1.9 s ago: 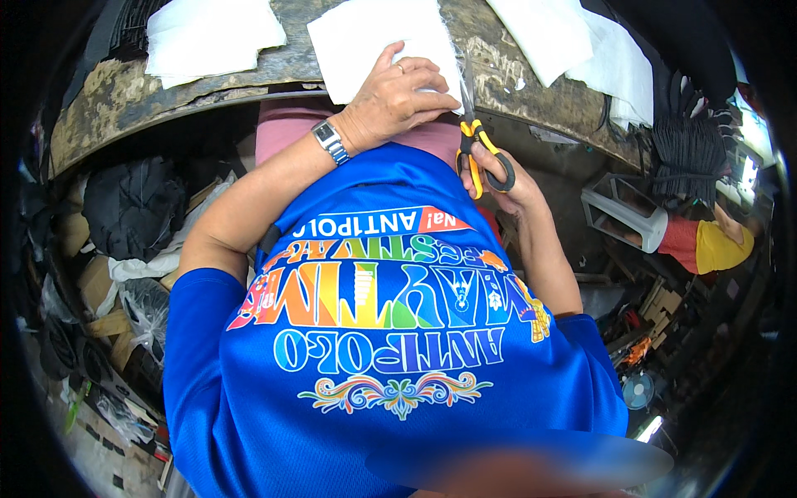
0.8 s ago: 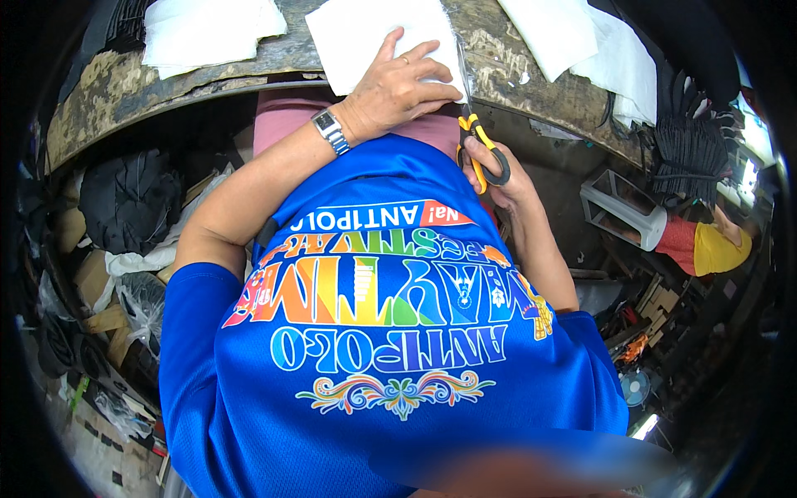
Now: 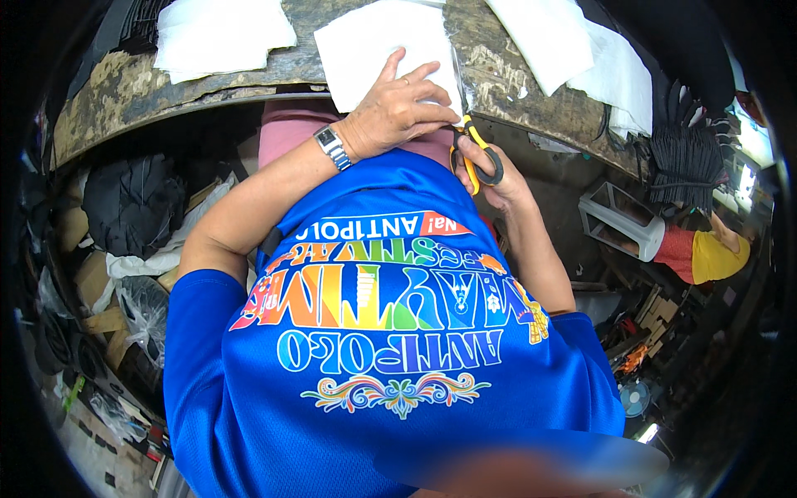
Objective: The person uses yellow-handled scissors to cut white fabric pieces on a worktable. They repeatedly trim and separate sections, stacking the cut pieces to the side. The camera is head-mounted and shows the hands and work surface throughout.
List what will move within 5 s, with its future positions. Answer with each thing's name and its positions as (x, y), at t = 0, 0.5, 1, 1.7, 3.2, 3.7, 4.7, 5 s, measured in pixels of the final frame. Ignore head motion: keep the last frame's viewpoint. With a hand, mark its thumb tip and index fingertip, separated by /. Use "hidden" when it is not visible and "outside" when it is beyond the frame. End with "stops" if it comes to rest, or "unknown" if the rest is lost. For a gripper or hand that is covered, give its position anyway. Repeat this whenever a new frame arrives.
yellow-handled scissors: (467, 127) (466, 124) (463, 125) (463, 119) (467, 106) (467, 110) (464, 119) (463, 105)
white fabric piece: (382, 56) (384, 58) (384, 60) (387, 67) (398, 76) (397, 80) (395, 80) (402, 86)
left hand: (437, 127)/(455, 119) (431, 135)/(450, 127) (429, 138)/(448, 131) (428, 148)/(444, 137) (430, 47)/(444, 26) (430, 51)/(443, 30) (419, 61)/(429, 38) (434, 79)/(446, 56)
right hand: (457, 139)/(458, 162) (460, 132)/(457, 159) (455, 135)/(456, 163) (454, 124)/(452, 152) (460, 130)/(455, 142) (454, 136)/(450, 136) (463, 154)/(453, 151) (453, 131)/(448, 133)

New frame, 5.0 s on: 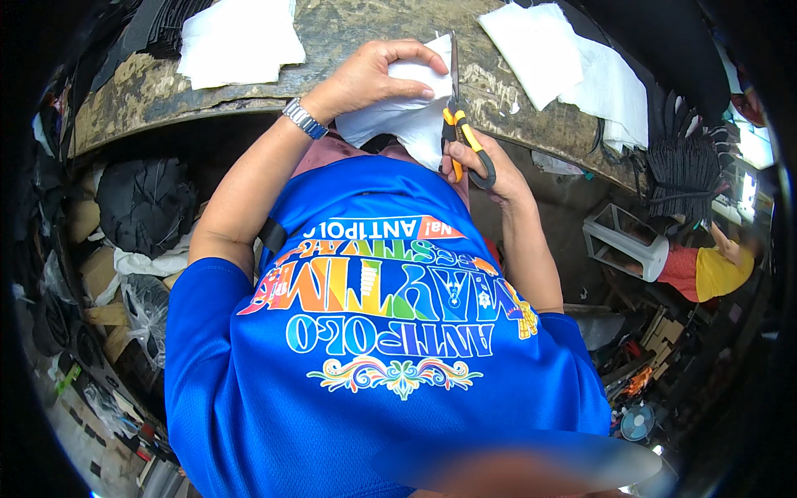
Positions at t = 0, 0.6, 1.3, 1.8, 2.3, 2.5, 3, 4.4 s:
yellow-handled scissors: (456, 120) (456, 124) (456, 126) (514, 116) (499, 169) (493, 185) (519, 176) (482, 194)
white fabric piece: (398, 102) (397, 101) (395, 106) (430, 45) (443, 57) (455, 60) (453, 73) (454, 74)
left hand: (428, 95)/(439, 74) (428, 102)/(443, 79) (423, 111)/(441, 89) (402, 0)/outside (419, 88)/(429, 76) (433, 95)/(441, 85) (429, 117)/(437, 104) (455, 122)/(456, 113)
right hand: (445, 144)/(443, 147) (443, 148)/(444, 151) (446, 151)/(447, 158) (493, 133)/(483, 144) (530, 189)/(486, 209) (526, 204)/(478, 219) (540, 200)/(491, 205) (507, 218)/(470, 205)

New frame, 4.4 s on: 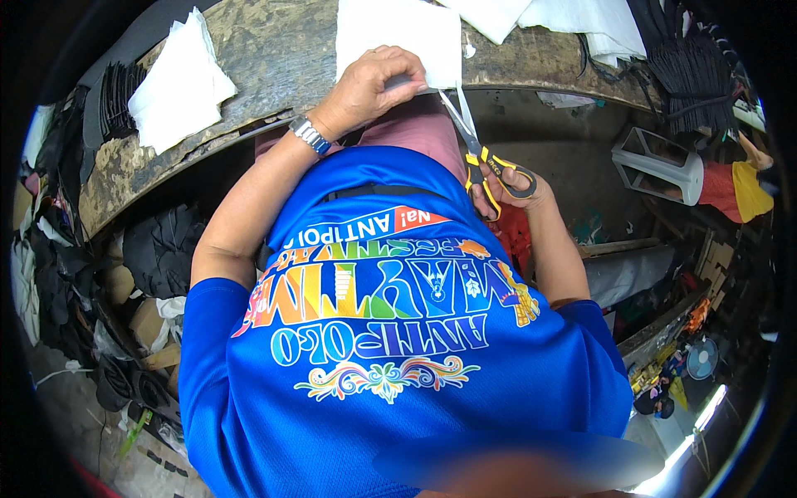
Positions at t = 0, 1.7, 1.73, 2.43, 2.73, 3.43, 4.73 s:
yellow-handled scissors: (478, 153) (484, 134) (485, 134) (476, 125) (475, 107) (468, 110) (470, 99)
left hand: (419, 88)/(416, 79) (429, 85)/(434, 74) (431, 85)/(434, 74) (430, 86)/(434, 74) (429, 89)/(434, 77) (424, 92)/(429, 80) (417, 96)/(420, 90)
right hand: (510, 172)/(471, 168) (518, 144)/(474, 170) (518, 146)/(475, 170) (520, 124)/(464, 171) (519, 114)/(457, 152) (517, 114)/(447, 152) (513, 97)/(450, 135)

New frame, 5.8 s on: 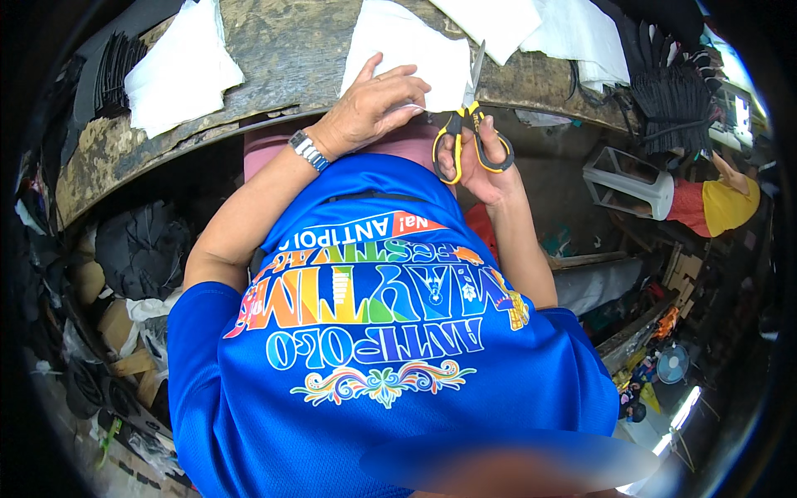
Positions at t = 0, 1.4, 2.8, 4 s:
yellow-handled scissors: (470, 112) (499, 91) (449, 91) (454, 93)
white fabric piece: (407, 57) (309, 56) (187, 67) (143, 18)
left hand: (415, 112)/(416, 104) (273, 47)/(277, 1) (236, 84)/(218, 65) (126, 34)/(128, 14)
right hand: (487, 116)/(452, 141) (501, 101)/(475, 115) (445, 107)/(433, 124) (448, 105)/(436, 126)

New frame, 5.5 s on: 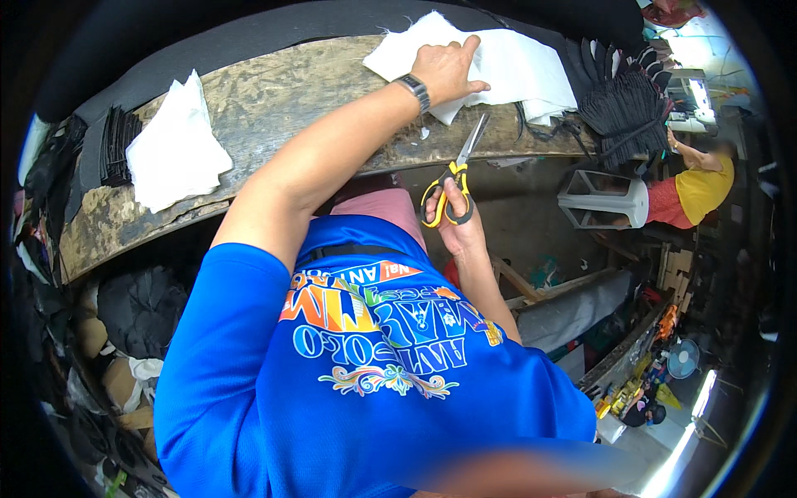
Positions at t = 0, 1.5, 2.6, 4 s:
yellow-handled scissors: (457, 168) (430, 182) (426, 156) (426, 153)
long white fabric strip: (483, 65) (386, 89) (375, 89) (366, 93)
left hand: (479, 82)/(473, 40) (358, 154)/(354, 135) (371, 150)/(370, 143) (369, 148)/(370, 139)
right hand: (452, 178)/(436, 193) (445, 189)/(437, 214) (436, 166)/(441, 188) (437, 164)/(445, 179)

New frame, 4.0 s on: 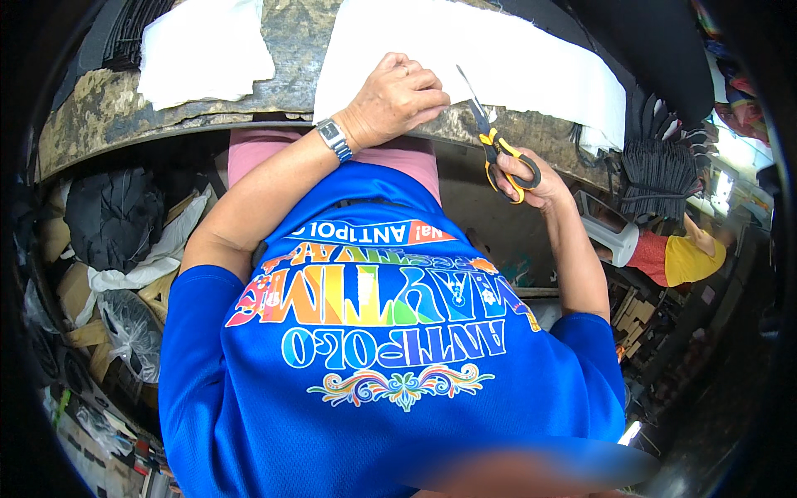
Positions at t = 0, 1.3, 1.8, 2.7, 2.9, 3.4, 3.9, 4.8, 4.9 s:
yellow-handled scissors: (489, 137) (476, 111) (472, 103) (475, 87) (474, 87) (467, 71) (457, 54) (507, 143) (505, 144)
long white fabric strip: (476, 60) (472, 57) (468, 55) (467, 54) (465, 51) (467, 50) (471, 49) (536, 68) (536, 68)
left hand: (438, 109)/(444, 101) (434, 109)/(440, 100) (433, 106)/(437, 96) (436, 108)/(440, 98) (435, 106)/(439, 96) (436, 106)/(441, 98) (438, 112)/(441, 100) (350, 111)/(348, 63) (356, 116)/(358, 68)
right hand: (499, 153)/(494, 168) (480, 125)/(479, 142) (480, 110)/(476, 136) (467, 90)/(470, 116) (462, 89)/(472, 114) (454, 77)/(460, 96) (447, 55)/(454, 77) (516, 145)/(490, 160) (515, 149)/(488, 161)

